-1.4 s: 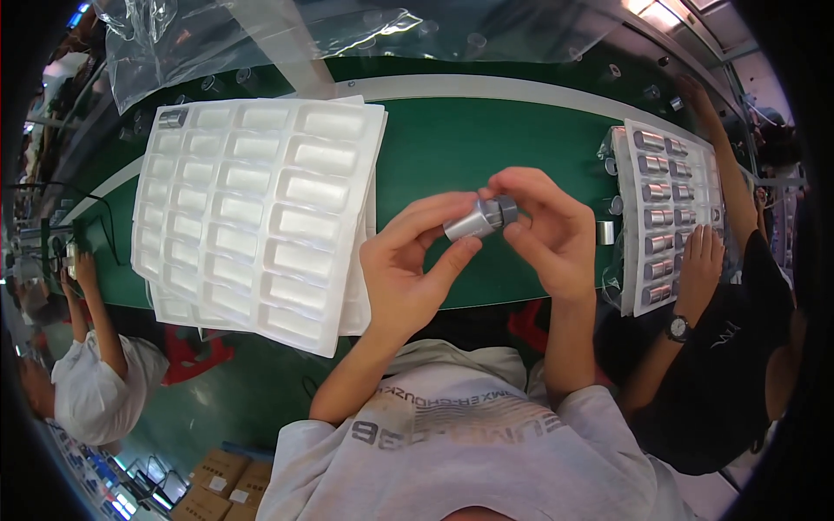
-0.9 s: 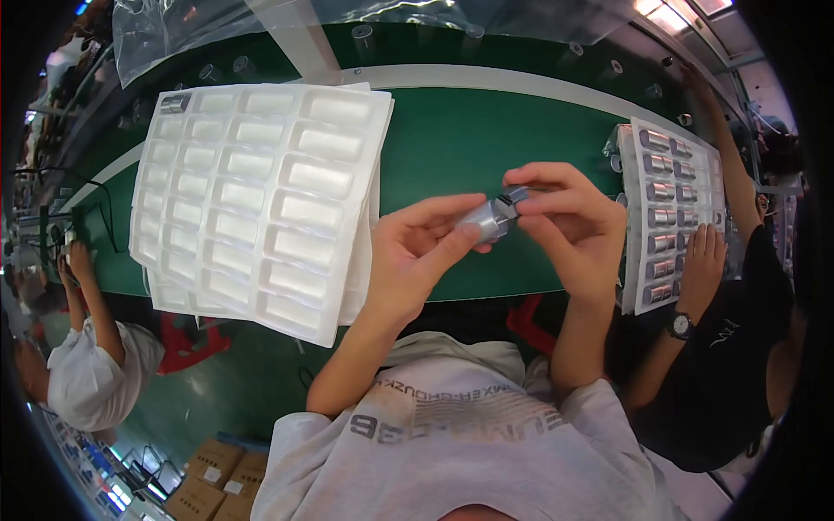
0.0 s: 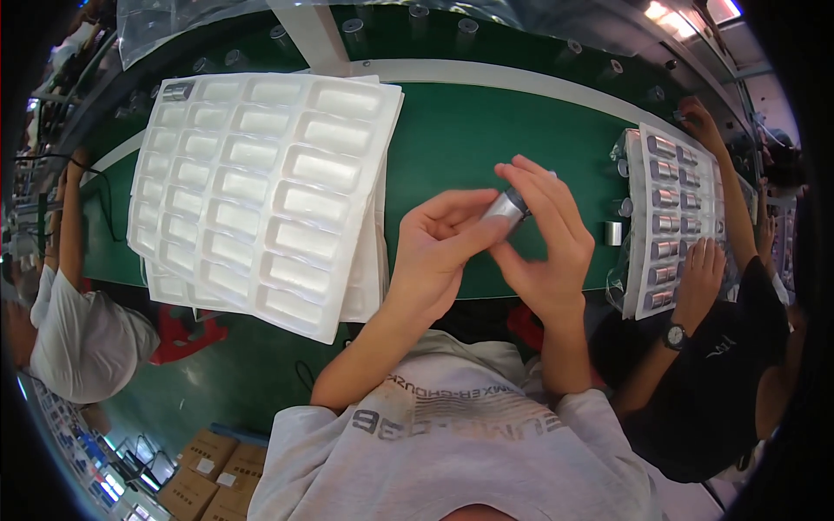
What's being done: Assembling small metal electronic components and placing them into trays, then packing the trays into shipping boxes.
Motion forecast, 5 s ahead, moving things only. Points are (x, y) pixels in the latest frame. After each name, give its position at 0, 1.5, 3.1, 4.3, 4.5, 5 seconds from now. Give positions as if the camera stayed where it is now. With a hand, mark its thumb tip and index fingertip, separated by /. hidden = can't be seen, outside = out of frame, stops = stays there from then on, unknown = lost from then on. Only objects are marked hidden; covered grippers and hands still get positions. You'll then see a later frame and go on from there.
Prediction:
silver cylindrical component: (509, 207) hidden (209, 103) (164, 140) (168, 136) (178, 126)
short silver metal sleeve: hidden (547, 181) (542, 144) hidden hidden hidden
left hand: (494, 227)/(491, 190) (165, 78)/(160, 74) (220, 104)/(209, 86) (179, 125)/(182, 113) (140, 107)/(150, 106) (159, 86)/(153, 86)
right hand: (500, 228)/(507, 172) (501, 35)/(509, 11) (556, 159)/(566, 135) (575, 1)/outside (579, 115)/(582, 92) (479, 206)/(481, 198)

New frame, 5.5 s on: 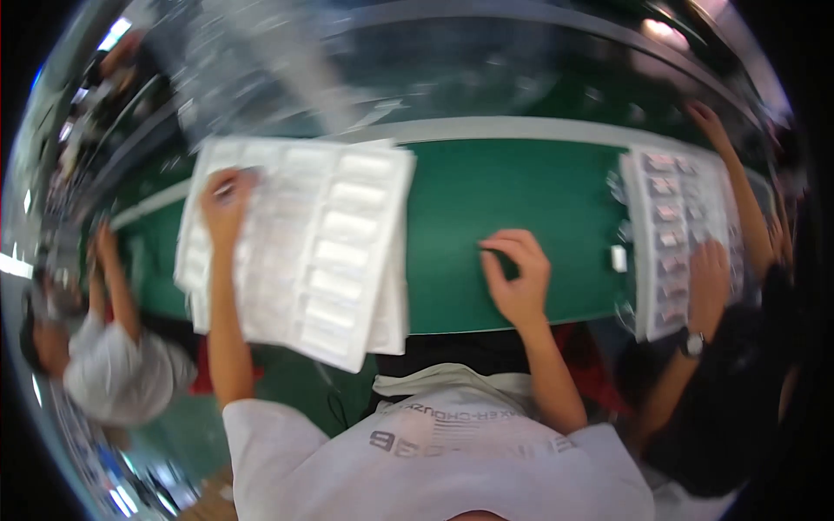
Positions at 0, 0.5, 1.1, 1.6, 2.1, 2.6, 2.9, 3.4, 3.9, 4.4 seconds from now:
silver cylindrical component: (225, 190) (541, 262) (559, 231) (582, 230) (577, 236) (595, 251) stops
silver cylindrical component: (248, 176) (373, 184) (548, 212) (577, 209) (581, 220) stops
empty white plastic tray: (289, 241) (289, 241) (281, 241) (277, 238) (271, 232) (275, 228) (283, 227) (283, 226) (185, 221) (248, 252)
left hand: (250, 181)/(244, 176) (501, 324)/(496, 263) (388, 288)/(365, 254) (384, 282)/(377, 251) (383, 277)/(373, 247) (382, 269)/(375, 240) (380, 264)/(374, 234) (371, 268)/(369, 237) (240, 316)/(210, 286) (316, 280)/(298, 249)
right hand: (492, 253)/(493, 241) (521, 250)/(521, 222) (555, 221)/(550, 203) (564, 222)/(572, 208) (558, 230)/(578, 208) (565, 230)/(587, 204) (561, 225)/(582, 200) (561, 231)/(581, 203) (477, 268)/(478, 244) (392, 265)/(403, 253)

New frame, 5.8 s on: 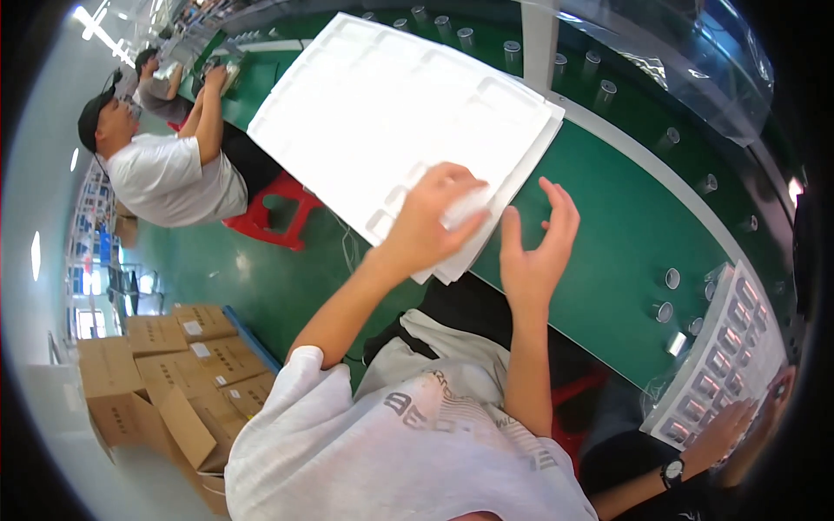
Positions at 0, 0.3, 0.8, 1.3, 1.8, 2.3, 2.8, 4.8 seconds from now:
empty white plastic tray: (397, 130) (418, 134) (442, 127) (445, 137) (562, 147) (533, 167) (445, 164) (365, 492)
stack of empty white trays: (410, 150) (410, 150) (410, 150) (398, 148) (382, 121) (440, 144) (412, 155) (366, 493)
left hand: (469, 203)/(470, 182) (377, 164)/(357, 138) (416, 166)/(388, 136) (272, 129)/(262, 126) (239, 124)/(231, 99) (285, 124)/(283, 123) (300, 144)/(310, 135) outside
right hand: (514, 214)/(545, 186) (530, 230)/(551, 207) (527, 226)/(549, 203) (499, 188)/(533, 158) (541, 197)/(564, 194) (527, 201)/(554, 207) (456, 200)/(524, 239) (338, 501)/(336, 492)

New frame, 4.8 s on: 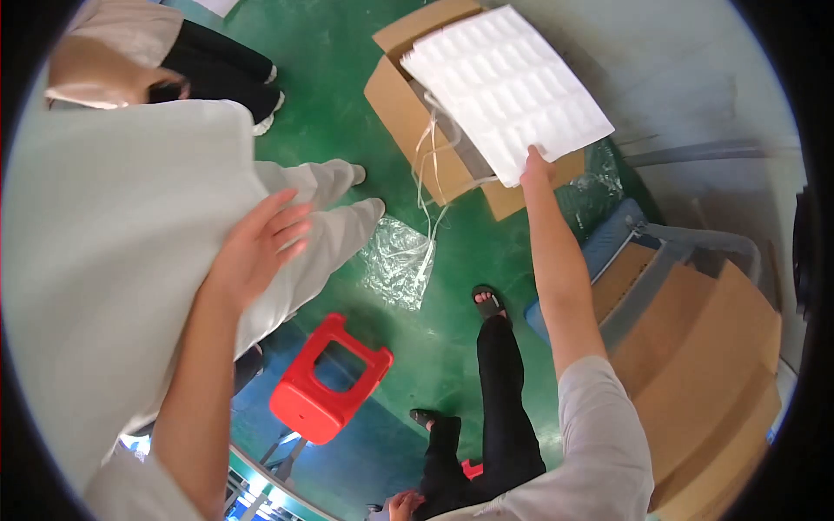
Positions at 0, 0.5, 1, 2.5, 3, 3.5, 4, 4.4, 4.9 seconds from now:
empty white plastic tray: (508, 91) (449, 96) (449, 96) (449, 96) (449, 96) hidden hidden hidden hidden
stack of empty white trays: (500, 96) (450, 96) (450, 96) (450, 96) (450, 96) hidden hidden hidden hidden
white plastic cover trays: hidden hidden (712, 459) (727, 451) (542, 125) (500, 81) (580, 149) stops
stack of trays filled with silver components: hidden hidden hidden hidden (721, 395) (690, 371) (662, 352) (680, 361) (681, 363)
left hand: (263, 205)/(285, 198) (252, 214)/(273, 205) (513, 484)/(515, 482) (713, 472)/(717, 455) (512, 210)/(488, 215) (456, 95)/(446, 108) (724, 418)/(730, 411) (659, 363)/(649, 348) (650, 360)/(643, 349)
right hand: (521, 139)/(533, 148) (455, 185)/(484, 176) (675, 493)/(679, 483) unknown

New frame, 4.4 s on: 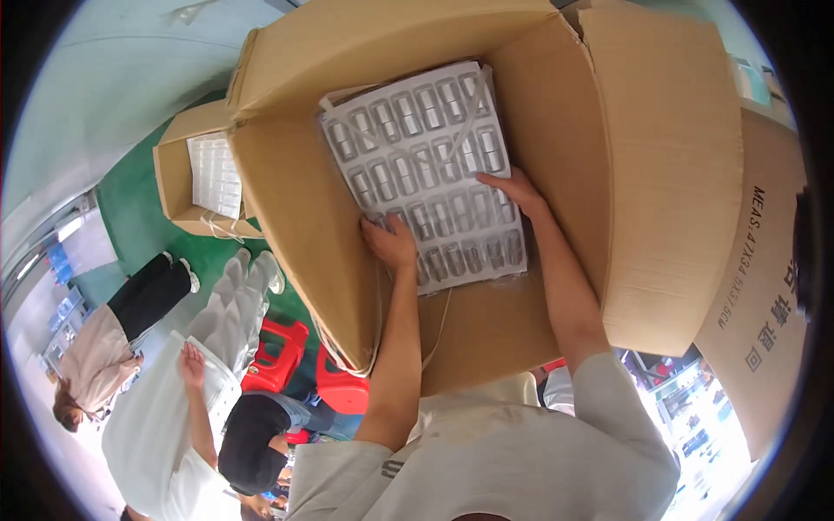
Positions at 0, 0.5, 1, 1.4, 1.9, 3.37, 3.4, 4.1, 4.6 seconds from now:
clear plastic bag: (427, 176) (432, 178) (467, 225) (608, 257) (626, 149) hidden hidden (281, 103) (188, 141)
stack of trays filled with silver components: (427, 180) (433, 178) (422, 190) (422, 190) (422, 190) (422, 190) (422, 190) (422, 190) (445, 182)
left hand: (394, 211)/(366, 213) (396, 210)/(381, 208) (507, 276)/(502, 275) (399, 231)/(382, 219) (391, 228)/(373, 223) (364, 247)/(374, 229) (363, 255)/(373, 233) (107, 203)/(104, 212) (324, 291)/(306, 266)
right hand: (478, 180)/(486, 168) (481, 186)/(481, 169) (493, 191)/(509, 164) (687, 254)/(679, 223) unknown

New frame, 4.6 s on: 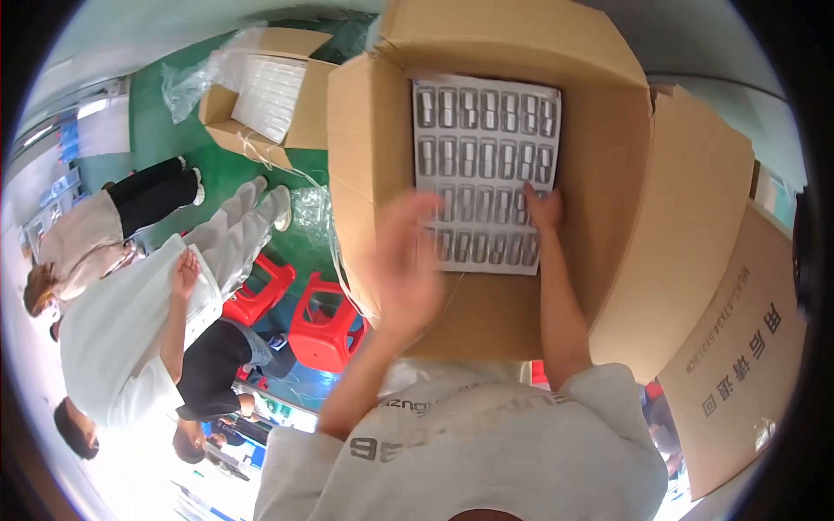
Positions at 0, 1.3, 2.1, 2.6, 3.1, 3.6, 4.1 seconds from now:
stack of trays filled with silver components: (485, 176) (471, 170) (469, 169) (465, 164) (457, 156) (465, 162) (466, 164)
left hand: (402, 214)/(394, 187) (425, 167)/(419, 173) (440, 183)/(433, 176) (445, 188)/(436, 173) (421, 177)/(420, 166) (428, 177)/(428, 166) (429, 180)/(429, 167)
right hand: (523, 186)/(544, 180) (516, 190)/(518, 183) (521, 177)/(522, 170) (520, 171)/(545, 158) (508, 160)/(540, 143) (512, 168)/(535, 154) (503, 170)/(526, 156)

